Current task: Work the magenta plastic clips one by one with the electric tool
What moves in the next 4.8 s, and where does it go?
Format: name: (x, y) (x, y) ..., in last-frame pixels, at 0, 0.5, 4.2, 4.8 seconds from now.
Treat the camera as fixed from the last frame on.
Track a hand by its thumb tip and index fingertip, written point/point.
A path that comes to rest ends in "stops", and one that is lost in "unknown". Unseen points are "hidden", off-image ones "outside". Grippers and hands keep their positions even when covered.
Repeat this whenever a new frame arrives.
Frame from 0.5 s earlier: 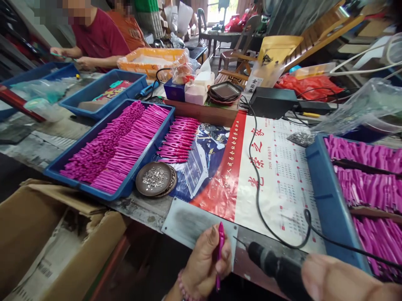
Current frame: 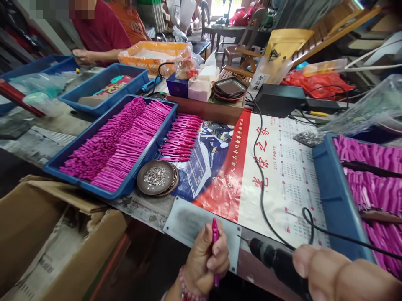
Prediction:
blue and black electric screwdriver: hidden (306, 242) outside (276, 262)
magenta plastic clip: (215, 249) (218, 253) outside outside
left hand: (209, 225)/(219, 237) (210, 229)/(224, 239) (267, 289)/(258, 292) (253, 272)/(262, 300)

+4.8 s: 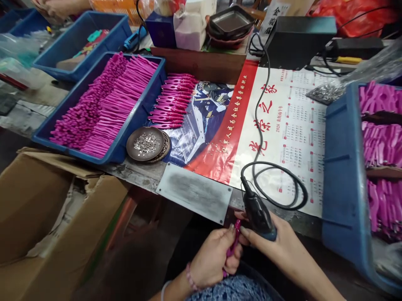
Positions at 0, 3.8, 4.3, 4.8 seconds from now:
blue and black electric screwdriver: (259, 216) hidden hidden (294, 212)
magenta plastic clip: (232, 245) (237, 236) (237, 234) (235, 244)
left hand: (235, 223)/(242, 244) (244, 235)/(242, 255) (244, 236)/(241, 254) (242, 237)/(250, 245)

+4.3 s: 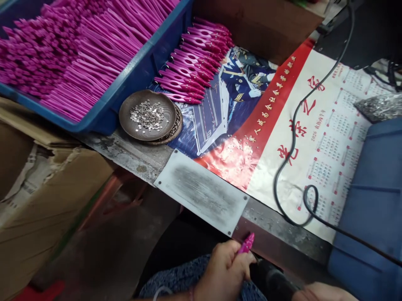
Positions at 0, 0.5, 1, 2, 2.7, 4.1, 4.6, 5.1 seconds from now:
blue and black electric screwdriver: hidden (356, 260) (321, 233) (321, 233) (321, 233) (285, 211) (378, 279) outside
magenta plastic clip: (245, 248) (249, 273) outside outside outside (246, 279) (247, 283) (243, 281)
left hand: (255, 253)/(247, 272) (257, 257)/(255, 260) (260, 252)/(257, 255) (246, 265)/(239, 287) outside/(260, 256) (235, 252)/(236, 250) (239, 251)/(239, 257) (238, 254)/(241, 263)

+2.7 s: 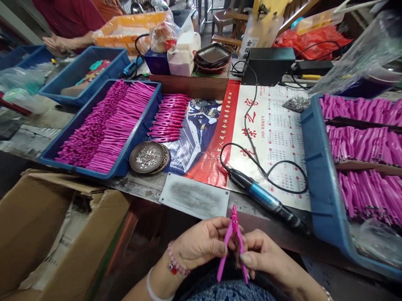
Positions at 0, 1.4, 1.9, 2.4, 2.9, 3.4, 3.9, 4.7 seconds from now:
blue and black electric screwdriver: (265, 199) (256, 194) (294, 212) (298, 242) (287, 231) (295, 220) (311, 227) (335, 233)
magenta plastic clip: (234, 242) (220, 234) (218, 233) (221, 238) (217, 233) (201, 215) (198, 210) (181, 184)
left hand: (229, 253)/(239, 229) (224, 234)/(231, 238) (225, 231)/(232, 241) (229, 237)/(237, 247) (222, 237)/(229, 221) (202, 217)/(209, 211) (201, 211)/(207, 203) (176, 163)/(181, 158)
right hand: (241, 258)/(238, 269) (256, 202)/(257, 184) (281, 224)/(273, 200) (292, 233)/(283, 215) (271, 229)/(264, 215) (280, 222)/(266, 210) (291, 222)/(275, 206) (322, 216)/(292, 201)

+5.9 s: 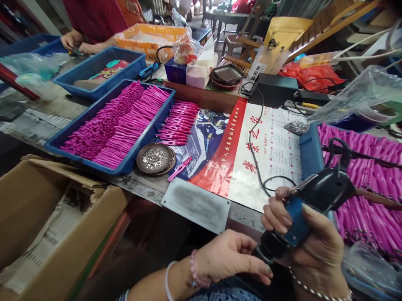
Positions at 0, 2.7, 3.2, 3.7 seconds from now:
blue and black electric screwdriver: (303, 216) hidden hidden (277, 169)
magenta plastic clip: hidden (173, 140) (199, 129) (210, 230)
left hand: (276, 275)/(271, 268) (181, 147)/(179, 143) (202, 132)/(201, 127) (215, 222)/(211, 228)

